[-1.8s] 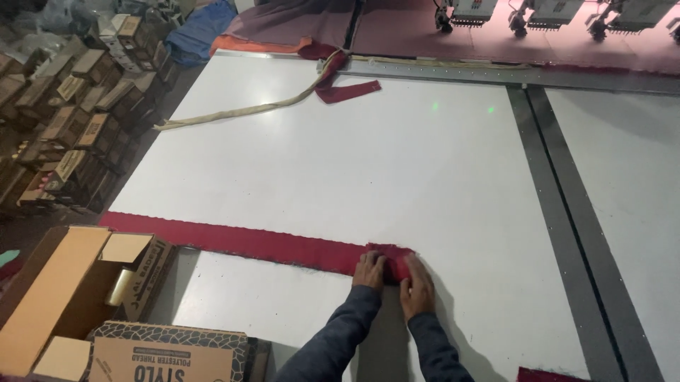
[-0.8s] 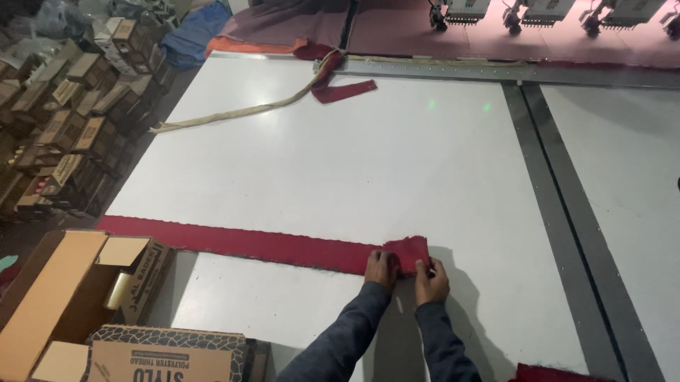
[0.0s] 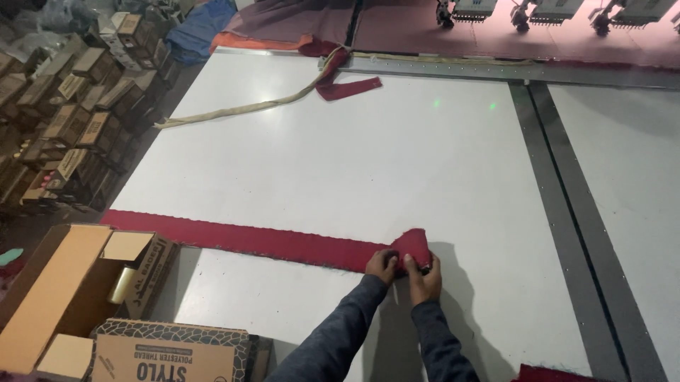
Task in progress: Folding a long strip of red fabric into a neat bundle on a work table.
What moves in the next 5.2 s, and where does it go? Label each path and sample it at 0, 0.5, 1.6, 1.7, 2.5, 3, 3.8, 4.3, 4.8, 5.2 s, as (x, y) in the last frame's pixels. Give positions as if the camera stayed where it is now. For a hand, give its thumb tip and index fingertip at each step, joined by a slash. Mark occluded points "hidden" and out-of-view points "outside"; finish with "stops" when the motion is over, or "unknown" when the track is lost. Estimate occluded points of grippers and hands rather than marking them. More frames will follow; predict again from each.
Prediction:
long red fabric strip with folded end: (410, 249) (411, 248) (389, 249) (391, 250) (395, 256) (398, 257) (402, 250) (395, 253) (392, 254) (388, 254)
left hand: (399, 256)/(395, 249) (398, 251)/(399, 249) (387, 252)/(388, 256) (389, 253)/(390, 258) (374, 260)/(383, 248) (381, 265)/(383, 255) (391, 261)/(391, 251) (397, 241)/(396, 258) (390, 252)/(386, 259) (384, 253)/(386, 258)
right hand: (408, 252)/(424, 250) (408, 254)/(413, 252) (398, 274)/(403, 245) (406, 276)/(406, 245) (405, 273)/(407, 252) (408, 263)/(419, 258) (398, 256)/(413, 246) (394, 272)/(399, 248) (412, 290)/(407, 251) (408, 285)/(403, 250)

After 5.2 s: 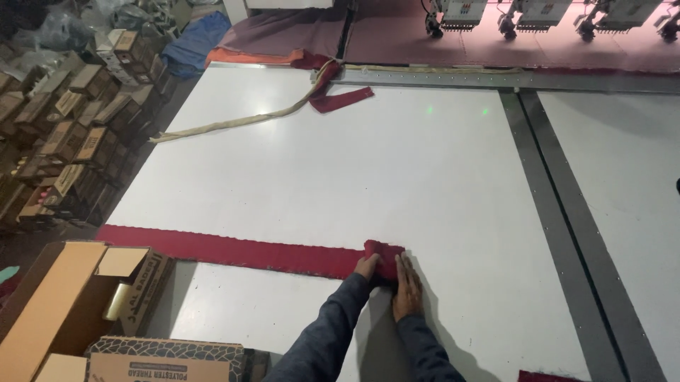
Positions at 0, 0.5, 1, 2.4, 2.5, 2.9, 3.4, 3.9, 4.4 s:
long red fabric strip with folded end: (385, 259) (385, 261) (385, 261) (391, 258) (394, 257) (400, 258) stops
left hand: (381, 258)/(383, 263) (387, 264)/(373, 257) (375, 259)/(364, 243) (378, 266)/(376, 258) (381, 264)/(377, 258) (389, 257)/(384, 259) (387, 257)/(384, 257) (375, 265)/(380, 255) (385, 262)/(378, 252)
right hand: (405, 289)/(399, 255) (404, 285)/(393, 260) (389, 287)/(393, 260) (393, 265)/(405, 258) (394, 263)/(407, 258) (398, 259)/(409, 255) (398, 270)/(414, 263) (408, 265)/(421, 268) (410, 264)/(418, 269)

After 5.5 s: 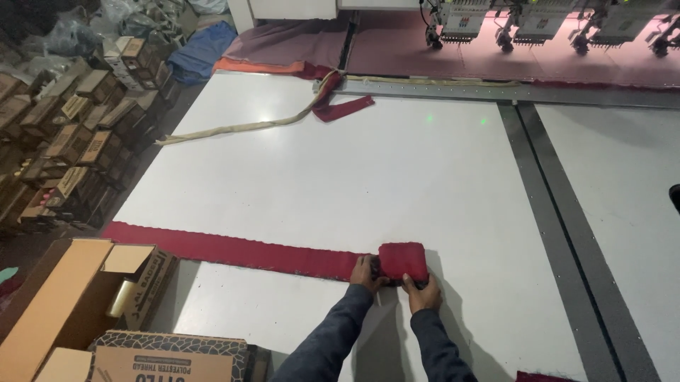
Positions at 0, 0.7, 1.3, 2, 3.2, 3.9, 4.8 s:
long red fabric strip with folded end: (403, 261) (401, 260) (402, 257) (404, 266) (400, 263) (387, 261) (387, 267)
left hand: (388, 280)/(376, 256) (385, 281)/(379, 263) (383, 268)/(381, 262) (392, 275)/(379, 267) (387, 265)/(384, 271) (393, 258)/(389, 271) (382, 267)/(383, 271)
right hand: (403, 275)/(417, 272) (401, 274)/(416, 273) (405, 269)/(419, 270) (411, 277)/(422, 270) (402, 276)/(413, 274) (396, 287)/(397, 265) (406, 298)/(399, 260)

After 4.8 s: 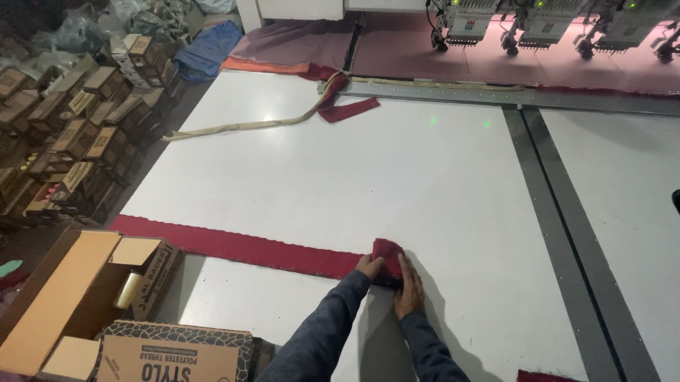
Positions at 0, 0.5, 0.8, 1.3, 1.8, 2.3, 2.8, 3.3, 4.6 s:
long red fabric strip with folded end: (388, 261) (384, 265) (384, 266) (398, 267) (408, 260) (393, 258) (393, 262) (392, 260) (384, 259)
left hand: (383, 260)/(384, 265) (371, 268)/(363, 258) (363, 269)/(358, 251) (380, 274)/(373, 261) (399, 269)/(393, 262) (401, 259)/(389, 261) (397, 261)/(385, 258) (397, 261)/(383, 257) (375, 264)/(367, 258)
right hand: (406, 291)/(400, 254) (405, 293)/(393, 263) (407, 276)/(414, 261) (410, 272)/(418, 268) (410, 260)/(425, 259) (402, 257)/(401, 255) (408, 284)/(406, 261) (403, 292)/(401, 258) (399, 265)/(408, 264)

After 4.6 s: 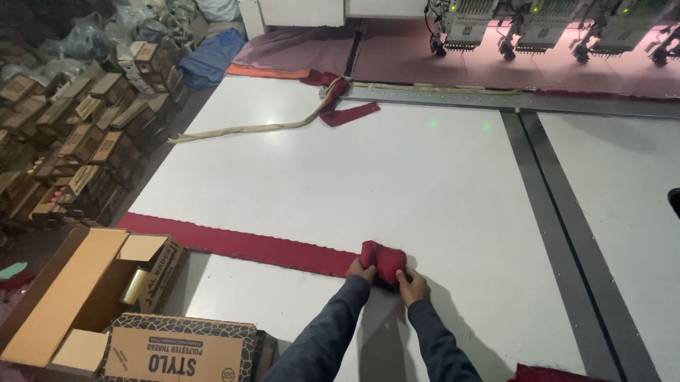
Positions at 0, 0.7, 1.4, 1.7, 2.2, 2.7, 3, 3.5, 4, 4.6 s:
long red fabric strip with folded end: (384, 261) (388, 263) (397, 263) (398, 260) (402, 258) (408, 268) stops
left hand: (375, 266)/(367, 260) (376, 267)/(368, 258) (381, 272)/(372, 257) (388, 272)/(381, 260) (388, 267)/(384, 258) (381, 267)/(382, 259) (377, 270)/(382, 261) (396, 272)/(380, 260) (394, 271)/(381, 265) (388, 273)/(380, 259)
right hand: (398, 267)/(407, 266) (393, 273)/(405, 270) (403, 269)/(416, 266) (399, 263)/(413, 260) (402, 263)/(418, 257) (423, 278)/(435, 266) (391, 290)/(402, 251) (404, 296)/(398, 259) (412, 290)/(398, 263) (423, 285)/(426, 263)

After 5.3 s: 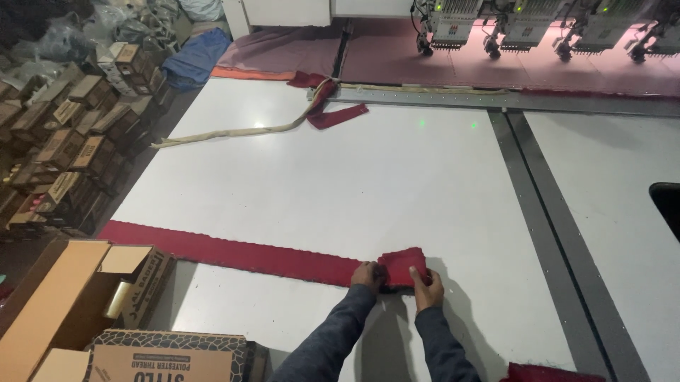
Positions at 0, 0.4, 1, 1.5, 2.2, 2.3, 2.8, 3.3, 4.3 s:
long red fabric strip with folded end: (403, 267) (404, 263) (387, 257) (385, 260) (385, 265) (384, 265) (389, 266) (399, 265) (389, 258)
left hand: (382, 277)/(383, 271) (392, 263)/(390, 269) (392, 258)/(383, 270) (381, 263)/(380, 272) (371, 271)/(363, 256) (369, 270)/(366, 257) (374, 269)/(372, 264) (382, 272)/(381, 264) (398, 256)/(388, 268)
right hand: (412, 269)/(420, 269) (398, 268)/(409, 260) (385, 288)/(392, 258) (407, 294)/(393, 259) (391, 288)/(388, 265) (391, 279)/(392, 263) (397, 277)/(409, 269) (405, 272)/(421, 270) (389, 279)/(398, 256)

